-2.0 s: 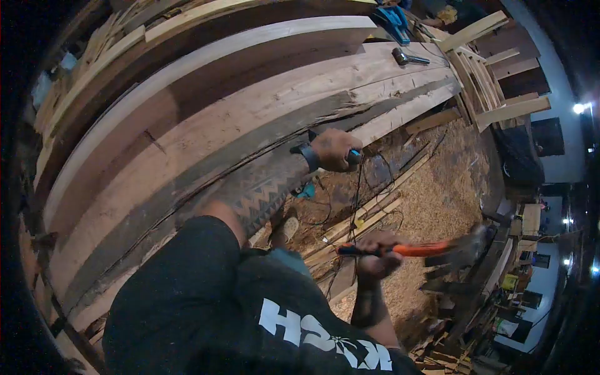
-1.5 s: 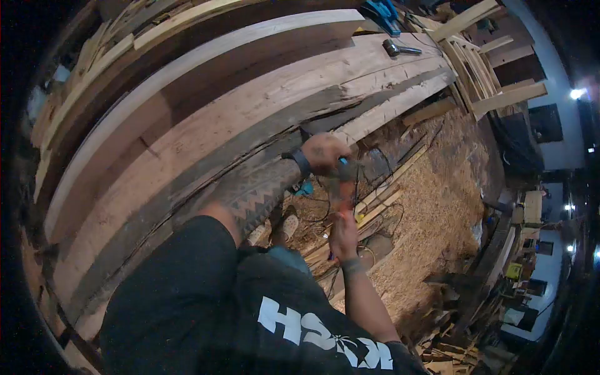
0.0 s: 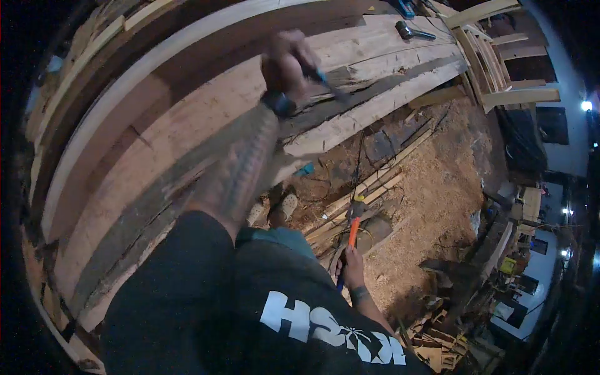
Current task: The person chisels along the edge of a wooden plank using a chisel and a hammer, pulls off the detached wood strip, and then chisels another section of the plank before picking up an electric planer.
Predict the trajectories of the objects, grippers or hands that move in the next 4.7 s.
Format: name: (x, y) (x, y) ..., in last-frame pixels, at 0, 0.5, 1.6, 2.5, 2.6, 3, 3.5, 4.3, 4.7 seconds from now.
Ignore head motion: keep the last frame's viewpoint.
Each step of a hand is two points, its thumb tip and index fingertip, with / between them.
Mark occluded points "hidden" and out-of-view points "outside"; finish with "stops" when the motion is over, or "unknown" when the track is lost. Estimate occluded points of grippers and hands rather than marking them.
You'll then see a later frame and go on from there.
orange-handled claw hammer: (352, 236) (356, 238) (361, 208) (434, 281) (343, 198) (345, 201) (338, 203) (342, 241) (340, 256)
blue and black chisel: (319, 77) (353, 155) (346, 145) (342, 144) (342, 145) (341, 148) (336, 157) (336, 157) (325, 86)
left hand: (320, 63)/(323, 58) (360, 160)/(356, 154) (342, 151)/(342, 141) (341, 156)/(337, 144) (338, 155)/(339, 144) (333, 165)/(337, 153) (337, 163)/(341, 156) (333, 160)/(341, 152) (346, 98)/(331, 96)
right hand: (350, 247)/(344, 259) (354, 246)/(348, 257) (349, 219)/(346, 221) (417, 276)/(404, 258) (337, 222)/(333, 221) (336, 210)/(337, 214) (330, 208)/(327, 211) (339, 247)/(334, 257) (338, 264)/(334, 273)

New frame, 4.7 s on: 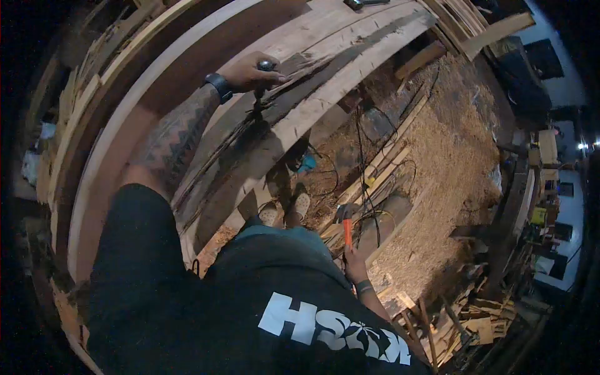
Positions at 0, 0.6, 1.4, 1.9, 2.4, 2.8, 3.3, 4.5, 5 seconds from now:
orange-handled claw hammer: (348, 239) (351, 243) (368, 227) (378, 228) (383, 236) (398, 245) (386, 241) (358, 213) (275, 82)
blue and black chisel: (262, 75) (297, 161) (296, 138) (298, 137) (290, 129) (288, 131) (285, 135) (202, 87) (175, 149)
left hand: (285, 79)/(272, 82) (313, 188)/(319, 178) (292, 146)/(288, 136) (291, 145)/(288, 136) (285, 138)/(283, 130) (285, 138)/(277, 132) (278, 146)/(275, 138) (208, 93)/(203, 85) (188, 161)/(167, 145)
right hand: (346, 247)/(346, 257) (346, 252)/(347, 259) (358, 228)/(345, 228) (328, 226)/(331, 221) (373, 242)/(357, 229) (356, 233)/(340, 210) (367, 245)/(353, 230) (355, 226)/(358, 232) (285, 120)/(285, 104)

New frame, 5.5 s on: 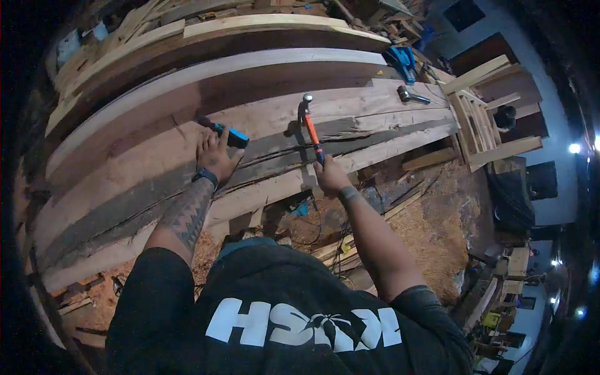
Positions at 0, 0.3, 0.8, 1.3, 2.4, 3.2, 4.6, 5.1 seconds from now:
orange-handled claw hammer: (313, 138) (322, 174) (328, 205) (352, 162) (322, 137) (346, 177) (406, 146) (407, 133)
long dark wood strip: (239, 157) (239, 157) (239, 157) (239, 157) (214, 168) (229, 156) (291, 144) (276, 154)
left hand: (238, 152)/(226, 124) (240, 158)/(227, 133) (248, 167)/(231, 144) (251, 166)/(233, 146) (246, 168)/(238, 148) (249, 168)/(240, 151) (353, 136)/(354, 129) (360, 134)/(359, 130)
right hand: (316, 163)/(324, 163) (333, 190)/(337, 188) (328, 229)/(329, 225) (354, 193)/(356, 184) (332, 160)/(335, 159) (343, 203)/(343, 202) (399, 156)/(394, 145) (395, 133)/(395, 128)

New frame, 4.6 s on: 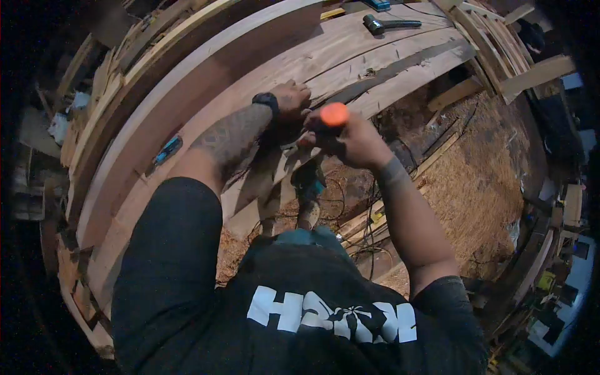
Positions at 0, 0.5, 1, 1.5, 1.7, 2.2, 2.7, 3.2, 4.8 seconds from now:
orange-handled claw hammer: (328, 122) (320, 102) (277, 151) (279, 143) (281, 140) (255, 129) (229, 120) (271, 135) hidden
long dark wood strip: (258, 136) (245, 152) (258, 124) (269, 138) (276, 141) (229, 172) (187, 203) (187, 203) hidden
left hand: (303, 110)/(304, 100) (306, 107)/(307, 100) (308, 110)/(302, 103) (306, 110)/(303, 102) (306, 110)/(304, 100) (312, 105)/(313, 97) (200, 222)/(198, 214) (217, 235)/(223, 227) unknown
right hand: (311, 147)/(311, 126) (293, 113)/(294, 103) (213, 124)/(212, 115) (212, 104)/(213, 100) (215, 103)/(215, 99) (213, 107)/(214, 106) (173, 117)/(182, 115) (251, 125)/(261, 128) unknown

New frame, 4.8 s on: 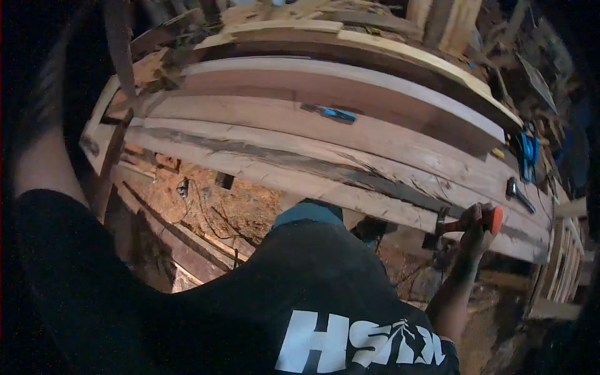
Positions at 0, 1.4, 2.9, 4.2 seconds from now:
long dark wood strip: hidden (210, 88) (176, 160) (140, 139)

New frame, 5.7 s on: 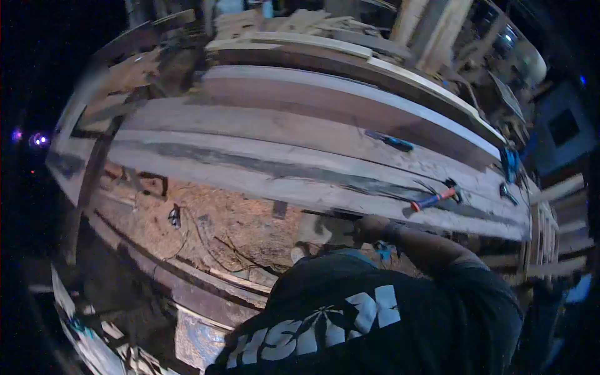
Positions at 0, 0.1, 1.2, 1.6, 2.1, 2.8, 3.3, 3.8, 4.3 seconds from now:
orange-handled claw hammer: (437, 198) (437, 198) (451, 200) (469, 238) (484, 244) (450, 244) (445, 280) (453, 202) (425, 157)
blue and black chisel: (390, 141) (390, 141) (390, 141) (390, 141) (390, 141) (390, 141) (399, 141) (399, 157) (394, 149)
long dark wood strip: (337, 216) (356, 221) hidden hidden hidden hidden hidden hidden hidden
left hand: (231, 303)/(230, 306) (220, 274)/(218, 276) (435, 192)/(426, 189) (438, 186)/(431, 180) (446, 177)/(439, 175) (406, 185)/(401, 172) (422, 163)/(424, 159) (395, 174)/(396, 165) (384, 158)/(386, 151)
right hand: (356, 243)/(358, 238) (365, 250)/(365, 243) (458, 196)/(450, 199) (470, 242)/(467, 244) (483, 254)/(482, 250) (449, 251)/(449, 252) (444, 286)/(445, 287) (455, 205)/(452, 208) (424, 155)/(426, 161)

